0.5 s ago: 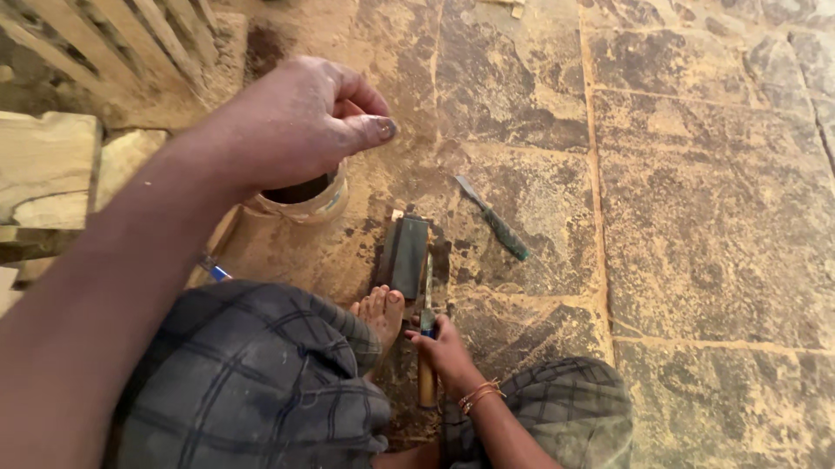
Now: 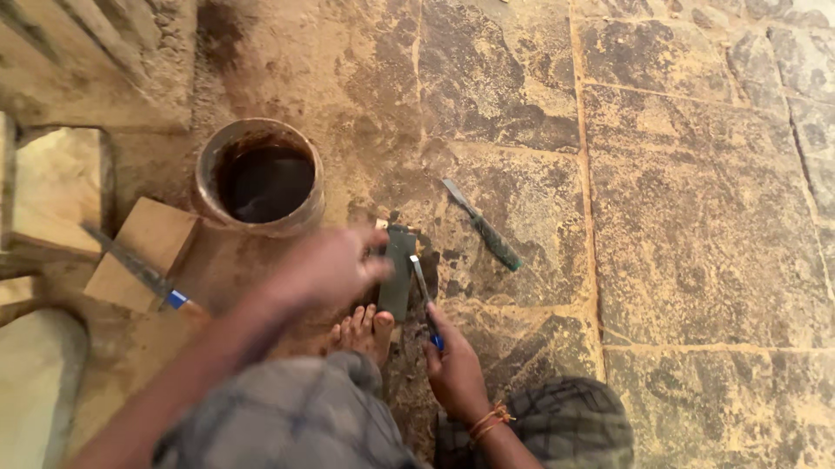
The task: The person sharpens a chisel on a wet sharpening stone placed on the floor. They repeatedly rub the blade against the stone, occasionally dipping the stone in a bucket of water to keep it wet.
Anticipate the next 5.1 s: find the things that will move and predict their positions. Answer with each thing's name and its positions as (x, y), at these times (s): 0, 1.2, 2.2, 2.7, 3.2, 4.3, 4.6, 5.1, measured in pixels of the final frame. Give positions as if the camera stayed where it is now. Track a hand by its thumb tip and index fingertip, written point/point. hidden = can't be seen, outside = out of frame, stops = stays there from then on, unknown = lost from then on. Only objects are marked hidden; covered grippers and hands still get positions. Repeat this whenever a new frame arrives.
wooden-handled chisel with blue collar: (432, 326) (430, 289) hidden (431, 338) (432, 348) (431, 323) (426, 274) (461, 326)
left hand: (386, 268)/(381, 237) (412, 306)/(404, 250) (415, 261)/(429, 219) (408, 361)/(408, 293) (411, 367)/(412, 297) (407, 359)/(407, 279) (418, 282)/(405, 210) (309, 200)/(296, 190)
right hand: (425, 343)/(433, 300) (441, 319)/(430, 287) unknown

